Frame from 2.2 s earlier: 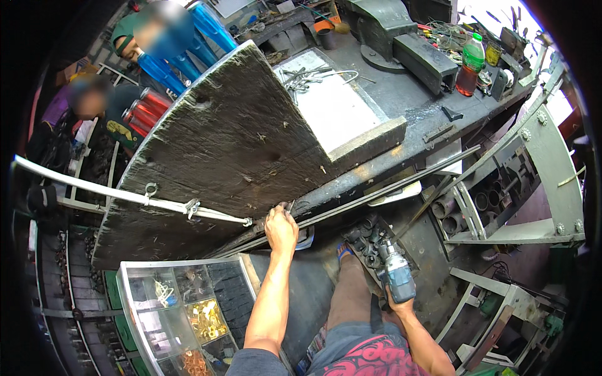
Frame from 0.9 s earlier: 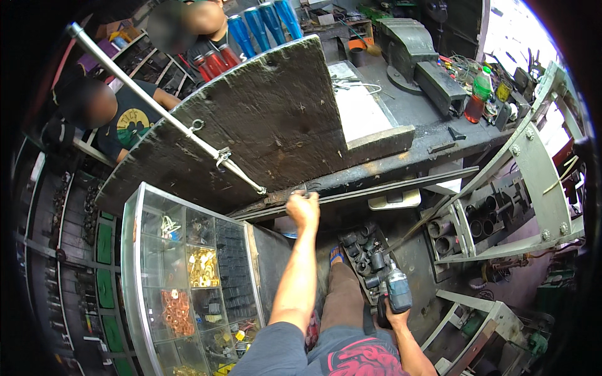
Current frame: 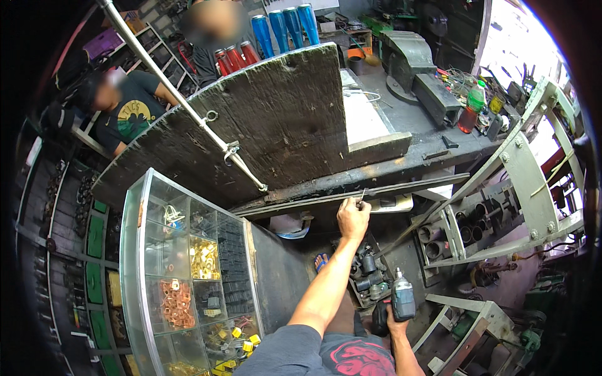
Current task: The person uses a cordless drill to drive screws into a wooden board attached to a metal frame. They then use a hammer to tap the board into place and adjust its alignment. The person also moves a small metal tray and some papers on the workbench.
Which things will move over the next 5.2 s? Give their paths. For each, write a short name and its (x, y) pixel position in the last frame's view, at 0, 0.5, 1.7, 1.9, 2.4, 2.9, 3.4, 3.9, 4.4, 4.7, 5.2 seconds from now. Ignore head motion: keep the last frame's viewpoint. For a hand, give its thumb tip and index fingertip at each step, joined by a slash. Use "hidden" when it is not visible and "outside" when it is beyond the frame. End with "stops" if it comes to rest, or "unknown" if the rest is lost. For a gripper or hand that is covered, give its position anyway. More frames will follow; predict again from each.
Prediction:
blue-grey cordless drill: (403, 299) (405, 304) (403, 296) (405, 293) (371, 268) (337, 237) (327, 238) (318, 238) stops
long metal screw: (363, 196) (328, 192) hidden hidden (335, 207) (311, 197) (309, 196) (307, 195) (313, 189) stops
left hand: (362, 202)/(359, 199) (331, 196)/(324, 198) (318, 190)/(313, 189) (331, 196)/(325, 195) (340, 211)/(342, 215) (313, 199)/(317, 201) (300, 200)/(303, 201) (306, 196)/(314, 203) (313, 196)/(320, 199) stops
right hand: (386, 306)/(395, 300) (388, 310)/(398, 303) (388, 303)/(394, 298) (387, 299)/(395, 293) (360, 281)/(370, 266) (331, 253)/(339, 229) (329, 221)/(337, 203) (309, 243)/(315, 232) (313, 237)/(320, 228) stops

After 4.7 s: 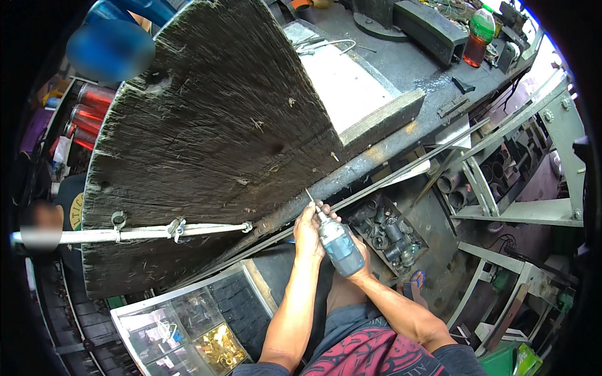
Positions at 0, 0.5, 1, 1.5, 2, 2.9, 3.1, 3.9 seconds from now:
left hand: (310, 204)/(320, 205) (311, 202)/(322, 204) (311, 202)/(322, 205) (311, 201)/(321, 204) (314, 194)/(324, 202) (321, 196)/(326, 204) (324, 198)/(327, 204) (331, 202)/(331, 201)

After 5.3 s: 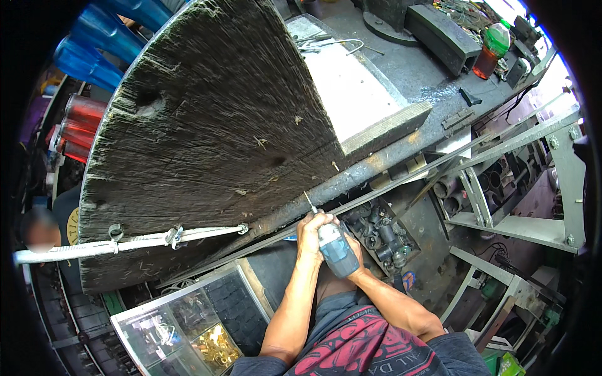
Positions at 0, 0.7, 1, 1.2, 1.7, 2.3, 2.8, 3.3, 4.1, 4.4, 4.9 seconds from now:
blue-grey cordless drill: (337, 250) (336, 246) (335, 246) (334, 245) (333, 237) stops
left hand: (327, 216)/(326, 214) (325, 212)/(324, 209) (324, 211)/(323, 208) (325, 211)/(325, 208) (357, 242)/(315, 218) (352, 241)/(311, 220) stops

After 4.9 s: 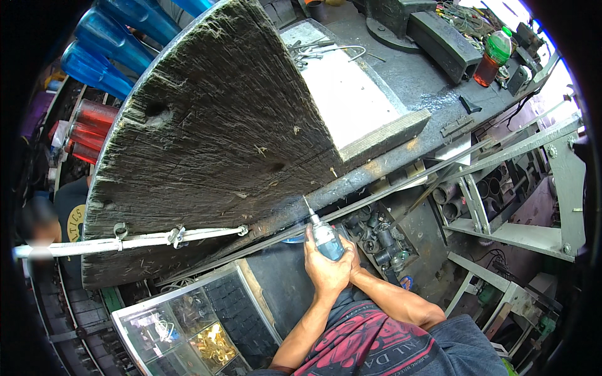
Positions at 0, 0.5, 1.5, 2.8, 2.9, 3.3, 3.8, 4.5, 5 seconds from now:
blue-grey cordless drill: (327, 242) (327, 240) (324, 234) (322, 228) stops
left hand: (345, 248)/(309, 226) (344, 248)/(308, 226) (343, 242)/(306, 222) (341, 236)/(304, 215) (341, 236)/(304, 215) (340, 234)/(303, 215) (340, 234)/(305, 214) (337, 233)/(303, 213) (335, 232)/(301, 211)
right hand: (323, 252)/(329, 243) (323, 252)/(324, 234) (318, 251)/(323, 232) (320, 242)/(322, 230) (319, 242)/(322, 229) (318, 242)/(321, 229) (318, 243)/(322, 228) (315, 238)/(326, 226) (316, 239)/(325, 217)

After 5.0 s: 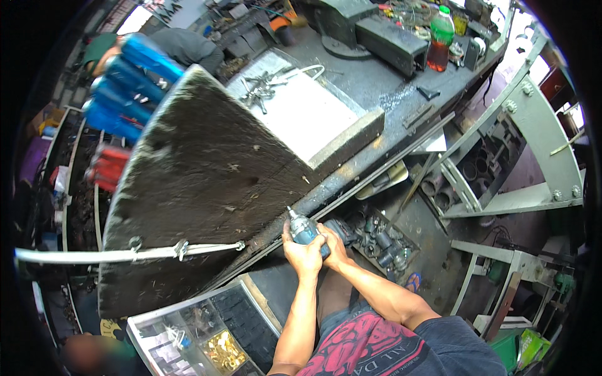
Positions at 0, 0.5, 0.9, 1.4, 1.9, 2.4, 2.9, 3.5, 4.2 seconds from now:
blue-grey cordless drill: (306, 232) (335, 256) (419, 248) (435, 35) (368, 25) stops
long dark metal rail: (325, 210) (325, 210) (325, 210) (325, 210) (325, 210) (325, 210) (325, 210) (368, 182) (401, 150)
left hand: (322, 235)/(290, 222) (332, 250)/(304, 237) (326, 273)/(324, 270) (317, 291)/(318, 290) (352, 308)/(352, 307) (338, 250)/(333, 252) (324, 213)/(325, 212) (310, 224)/(310, 223) (299, 225)/(304, 224)
right hand: (309, 246)/(314, 225) (330, 263)/(329, 241) (393, 262)/(398, 241) (423, 64)/(424, 50) (361, 51)/(360, 44) (362, 50)/(361, 43) (450, 141)/(449, 128) (424, 181)/(420, 172) (431, 136)/(432, 140)

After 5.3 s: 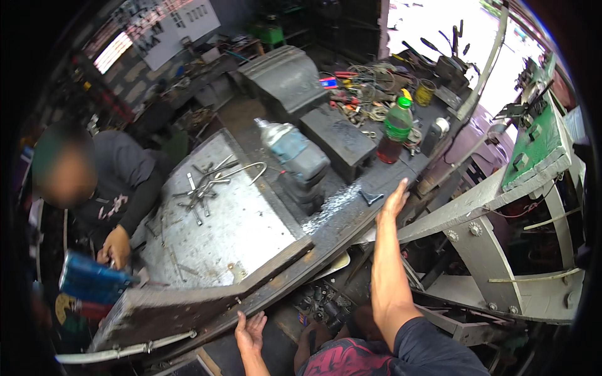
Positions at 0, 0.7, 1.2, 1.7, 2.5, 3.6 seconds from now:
long dark metal rail: (312, 270) (272, 300) (272, 300) (284, 298) (285, 294) (302, 276)
left hand: (237, 313)/(249, 310) (270, 313)/(271, 310) (271, 308)/(275, 307) (269, 317)/(272, 314) (267, 315)/(269, 313) (258, 306)/(273, 299)
right hand: (408, 184)/(408, 195) (405, 316)/(413, 318) (376, 290)/(376, 288) (358, 247)/(354, 248) (352, 245)/(349, 246) (340, 245)/(339, 252)

